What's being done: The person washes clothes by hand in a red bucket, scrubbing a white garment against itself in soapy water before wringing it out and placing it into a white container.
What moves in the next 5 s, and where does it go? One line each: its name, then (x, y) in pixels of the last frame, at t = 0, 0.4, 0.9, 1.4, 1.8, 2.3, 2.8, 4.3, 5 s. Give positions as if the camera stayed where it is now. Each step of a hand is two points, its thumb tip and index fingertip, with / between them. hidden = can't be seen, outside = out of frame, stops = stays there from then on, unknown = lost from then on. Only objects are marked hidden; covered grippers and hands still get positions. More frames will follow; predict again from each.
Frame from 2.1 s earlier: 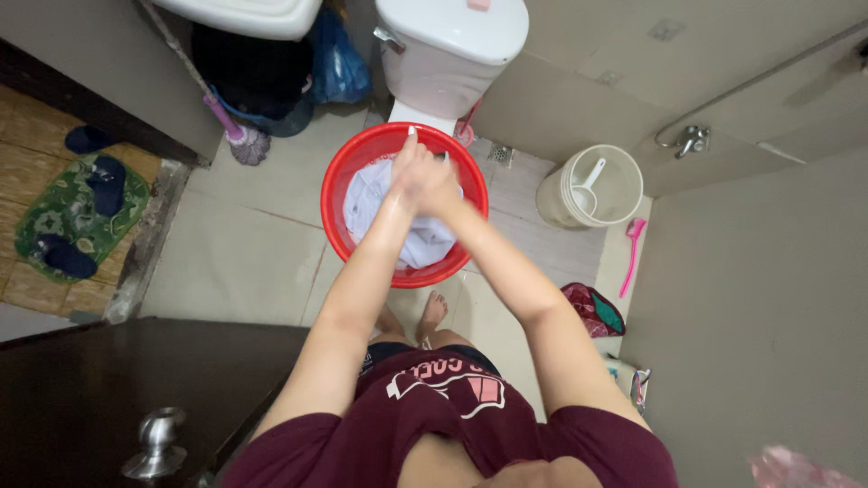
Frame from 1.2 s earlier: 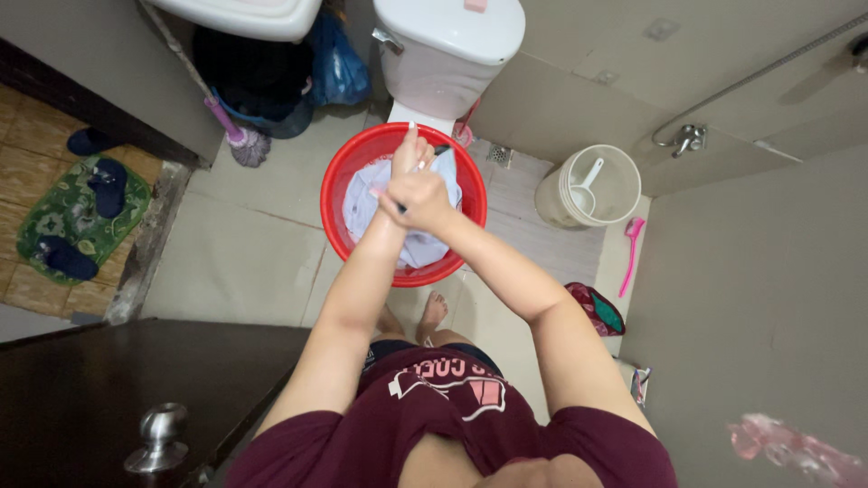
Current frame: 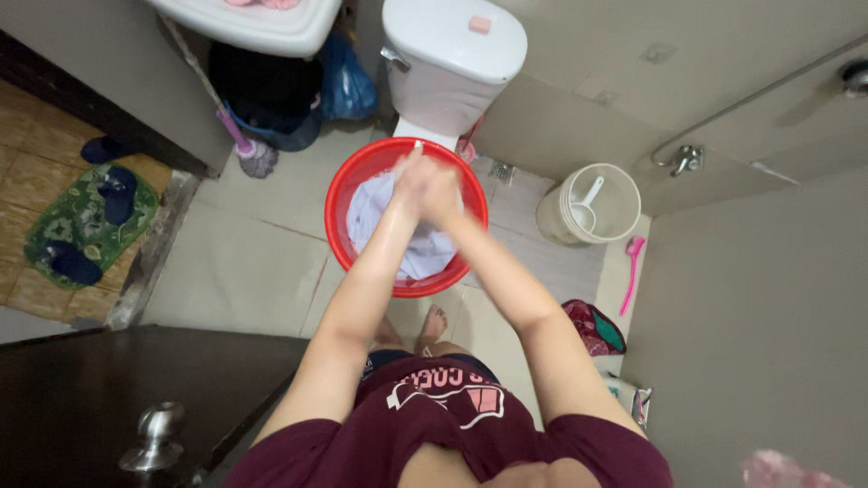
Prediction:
pale bluish-white shirt: (418, 236) (427, 214) (424, 209) (420, 235) (422, 215) (425, 209) (439, 193) (435, 204) (426, 234)
left hand: (409, 148)/(432, 159) (435, 167)/(452, 170) (393, 137)/(412, 147) (404, 155)/(422, 157) (409, 151)/(423, 145) (447, 154)/(440, 147) (407, 123)/(414, 126) (438, 135)/(445, 126) (435, 148)/(443, 148)
right hand: (416, 172)/(416, 169) (439, 123)/(450, 137) (426, 159)/(428, 142) (402, 176)/(413, 181) (416, 143)/(422, 146) (429, 147)/(456, 102) (460, 152)/(454, 137) (467, 157)/(465, 156) (436, 153)/(440, 160)

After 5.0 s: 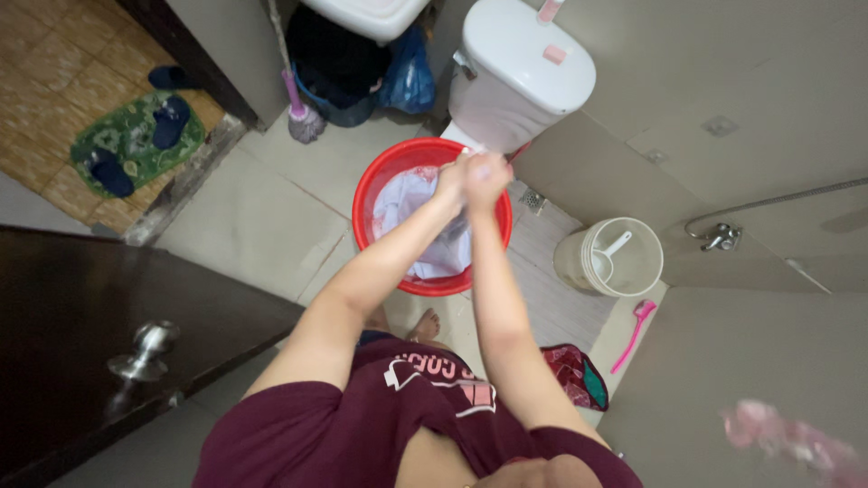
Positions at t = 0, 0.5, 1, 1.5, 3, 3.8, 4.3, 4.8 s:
pale bluish-white shirt: (438, 233) (450, 223) (482, 183) (540, 173) (414, 217) (418, 198) (414, 204) (411, 191)
left hand: (469, 157)/(476, 159) (478, 138)/(475, 164) (470, 225)/(459, 183) (461, 190)/(463, 184) (402, 196)/(394, 174) (411, 193)/(418, 195) (402, 186)/(406, 197) (418, 195)/(424, 198)
right hand: (470, 159)/(473, 167) (512, 150)/(513, 166) (571, 106)/(569, 95) (657, 109)/(666, 93) (405, 218)/(419, 183) (400, 192)/(406, 189) (425, 217)/(439, 208) (415, 191)/(415, 189)

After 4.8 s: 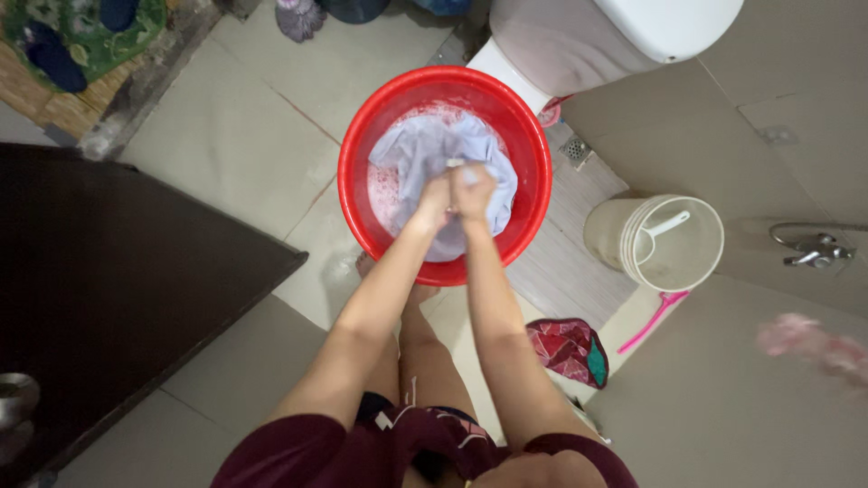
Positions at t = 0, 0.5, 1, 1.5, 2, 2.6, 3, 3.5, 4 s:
pale bluish-white shirt: (445, 169) (440, 185) (443, 165) (449, 186) (435, 191) (522, 125) (458, 168) (445, 190) (449, 182)
left hand: (452, 172)/(460, 175) (423, 142)/(430, 146) (462, 157)/(472, 157) (410, 172)/(386, 158) (443, 169)/(426, 139) (486, 85)/(492, 53) (431, 189)/(439, 155) (425, 238)/(426, 208) (407, 186)/(409, 177)
right hand: (451, 175)/(452, 171) (460, 213)/(470, 177) (462, 167)/(470, 160) (494, 180)/(519, 154) (448, 188)/(460, 171) (609, 156)/(626, 161) (490, 218)/(495, 185) (435, 266)/(455, 226) (453, 228)/(471, 196)

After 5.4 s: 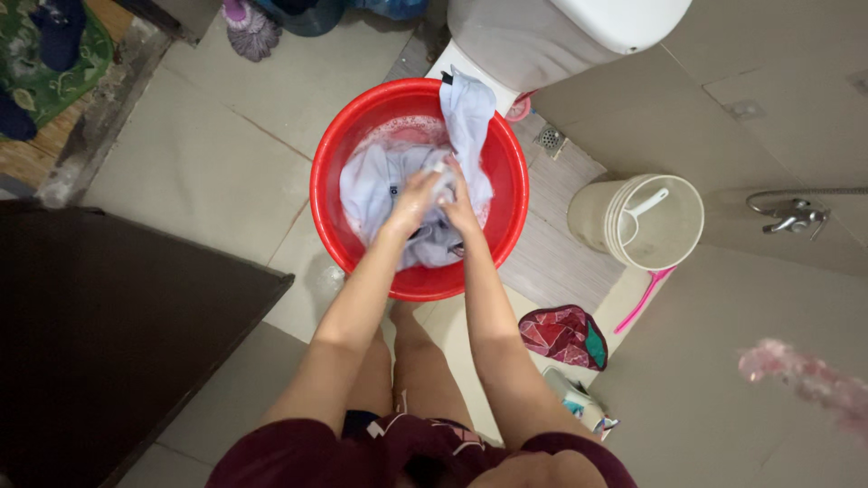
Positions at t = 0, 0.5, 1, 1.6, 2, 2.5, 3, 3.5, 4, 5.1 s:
pale bluish-white shirt: (423, 192) (413, 179) (424, 195) (425, 181) (428, 172) (430, 186) (439, 170) (423, 173) (418, 186) (420, 193)
left hand: (431, 175)/(438, 175) (426, 182)/(439, 187) (449, 178)/(451, 186) (398, 157)/(408, 150) (432, 177)/(438, 160) (469, 182)/(464, 157) (375, 117)/(390, 114) (415, 163)/(424, 147) (406, 170)/(422, 180) (371, 140)/(373, 138)
right hand: (435, 196)/(447, 160) (434, 184)/(439, 177) (473, 190)/(467, 161) (434, 172)/(427, 164) (417, 181)/(421, 181) (445, 146)/(459, 146) (503, 134)/(491, 120) (429, 175)/(421, 176) (461, 155)/(460, 163) (447, 198)/(460, 182)

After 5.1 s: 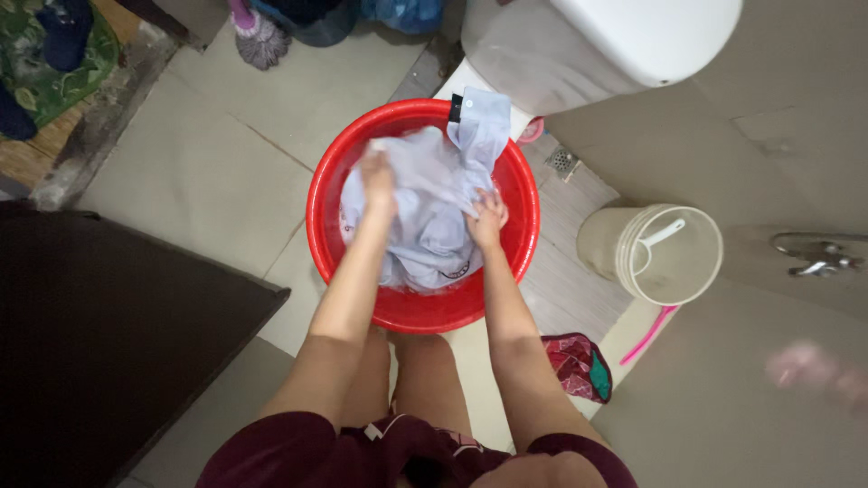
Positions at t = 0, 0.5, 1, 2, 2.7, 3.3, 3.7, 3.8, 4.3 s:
pale bluish-white shirt: (427, 203) (423, 193) (431, 200) (434, 193) (442, 185) (447, 198) (451, 188) (450, 186) (455, 177)
left hand: (382, 149)/(384, 147) (439, 166)/(450, 168) (416, 161)/(428, 161) (464, 206)/(450, 184) (428, 165)/(438, 154) (444, 199)/(440, 172) (484, 218)/(482, 194) (483, 220)/(480, 194) (420, 172)/(402, 163)
right hand: (454, 210)/(467, 194) (433, 170)/(446, 165) (446, 188)/(453, 185) (459, 160)/(458, 167) (420, 216)/(419, 195) (468, 163)/(476, 172) (449, 205)/(442, 183) (458, 194)/(450, 178) (542, 172)/(531, 161)

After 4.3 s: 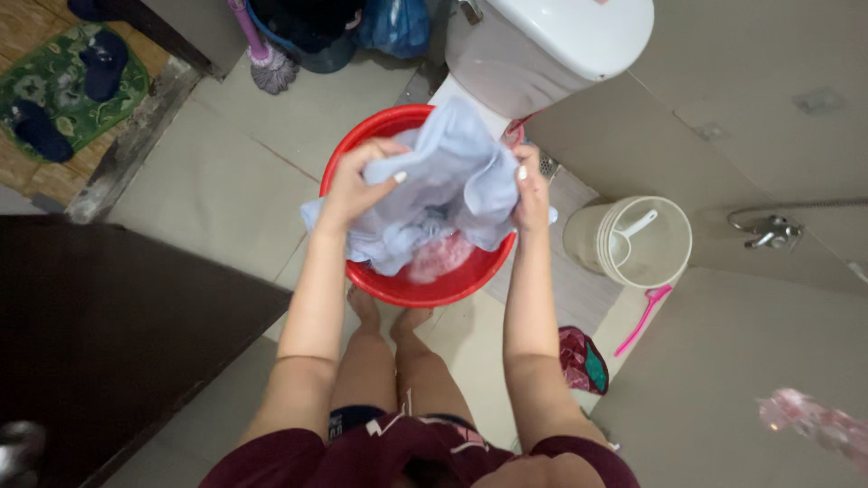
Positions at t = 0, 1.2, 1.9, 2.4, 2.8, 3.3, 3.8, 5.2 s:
pale bluish-white shirt: (434, 183) (408, 224) (400, 203) (404, 196) (406, 196) (404, 198) (391, 192) (464, 165)
left hand: (399, 179)/(381, 171) (413, 169)/(415, 167) (424, 186)/(430, 194) (400, 184)/(403, 176) (412, 184)/(420, 186) (414, 188)/(429, 194) (343, 158)/(355, 150) (488, 179)/(506, 154)
right hand: (518, 174)/(507, 165) (422, 196)/(444, 160) (417, 188)/(426, 183) (404, 221)/(408, 209) (389, 223)/(395, 223) (435, 170)/(438, 178) (432, 195)/(422, 179) (421, 197)/(428, 170)

